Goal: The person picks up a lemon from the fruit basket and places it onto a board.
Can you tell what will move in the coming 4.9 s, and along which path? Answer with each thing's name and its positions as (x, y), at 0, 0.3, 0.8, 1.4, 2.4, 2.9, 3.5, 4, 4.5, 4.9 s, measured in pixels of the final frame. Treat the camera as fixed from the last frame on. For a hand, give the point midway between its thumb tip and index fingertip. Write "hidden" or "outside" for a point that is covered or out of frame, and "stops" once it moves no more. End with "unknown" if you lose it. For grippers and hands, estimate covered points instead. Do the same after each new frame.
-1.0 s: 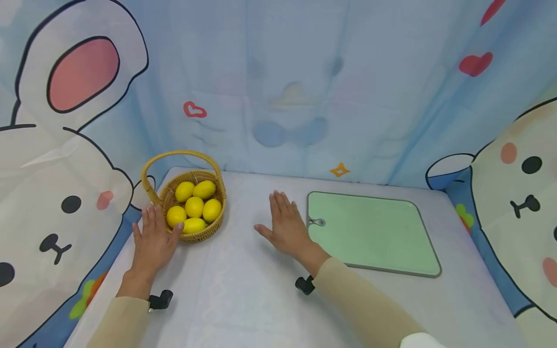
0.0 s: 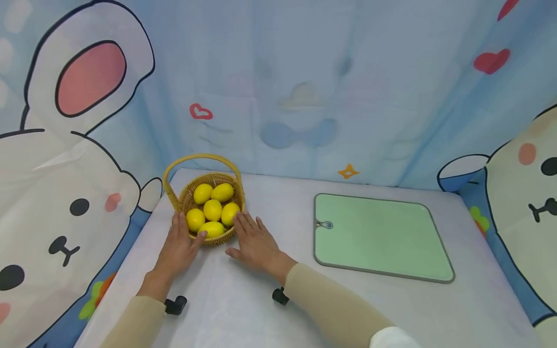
wicker basket with handle: (211, 209) (232, 213) (258, 224) stops
yellow lemon: (212, 210) (233, 214) (258, 226) stops
yellow lemon: (195, 219) (216, 223) (239, 234) stops
yellow lemon: (230, 214) (251, 220) (277, 233) stops
left hand: (212, 221) (232, 226) (256, 241) (255, 242) (250, 230) (249, 232) (248, 233) stops
right hand: (248, 232) (269, 239) (295, 255) unknown

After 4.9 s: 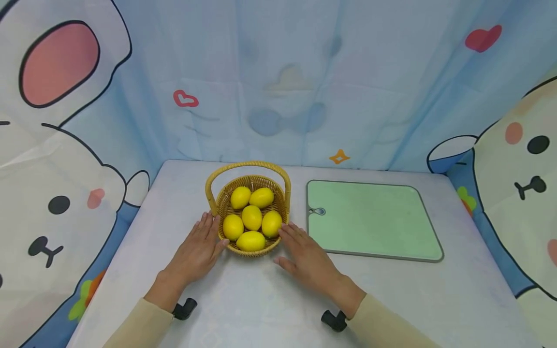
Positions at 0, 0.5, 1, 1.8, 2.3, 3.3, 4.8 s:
right hand: (293, 243) (295, 238) (283, 217) (262, 208) (261, 213) (263, 217) (262, 211)

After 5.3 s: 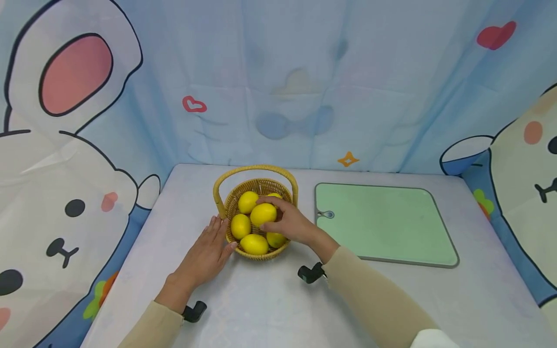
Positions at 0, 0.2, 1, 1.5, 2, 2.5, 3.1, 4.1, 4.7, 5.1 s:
yellow lemon: (263, 215) (265, 216) (276, 216) (288, 217) (301, 217) (341, 199) stops
right hand: (275, 213) (280, 213) (290, 209) (295, 214) (310, 214) (351, 197) (357, 197) stops

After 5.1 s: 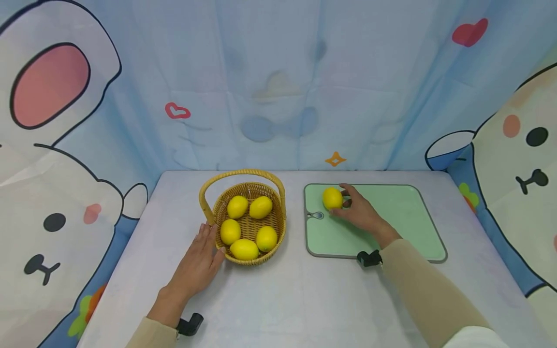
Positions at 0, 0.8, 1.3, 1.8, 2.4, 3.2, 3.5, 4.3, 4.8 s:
yellow lemon: (231, 231) (231, 231) (231, 231) (231, 231) (231, 231) (230, 230) (230, 230) (234, 215) (241, 218)
right hand: (347, 197) (348, 190) (318, 202) (260, 216) (244, 219) (242, 225) (242, 225) (247, 213) (254, 215)

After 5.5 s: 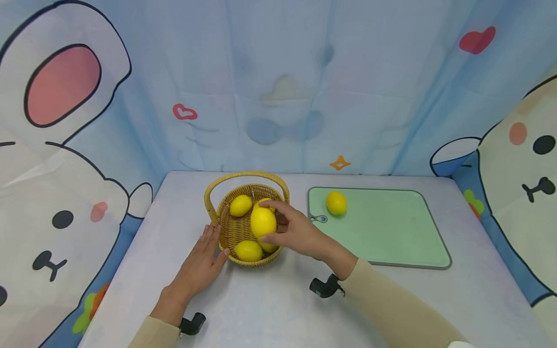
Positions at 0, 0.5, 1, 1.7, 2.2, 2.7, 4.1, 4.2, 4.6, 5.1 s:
yellow lemon: (263, 222) (294, 213) (322, 201) (362, 191) (362, 202) (359, 205) stops
right hand: (276, 221) (307, 213) (334, 200) (373, 187) (372, 197) (370, 201) stops

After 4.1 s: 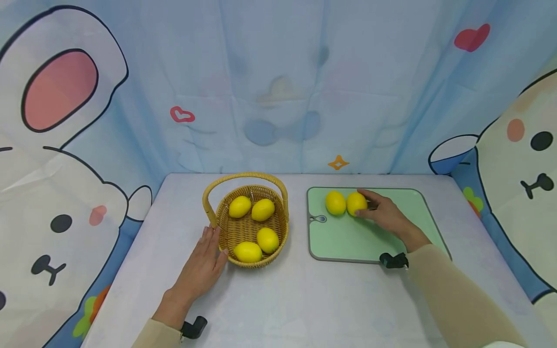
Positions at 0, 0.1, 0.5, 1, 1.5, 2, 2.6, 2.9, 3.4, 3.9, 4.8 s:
right hand: (368, 199) (368, 199) (369, 199) (367, 200) (368, 200) (368, 200) (369, 200) (372, 195) (335, 205) (274, 226) (269, 230)

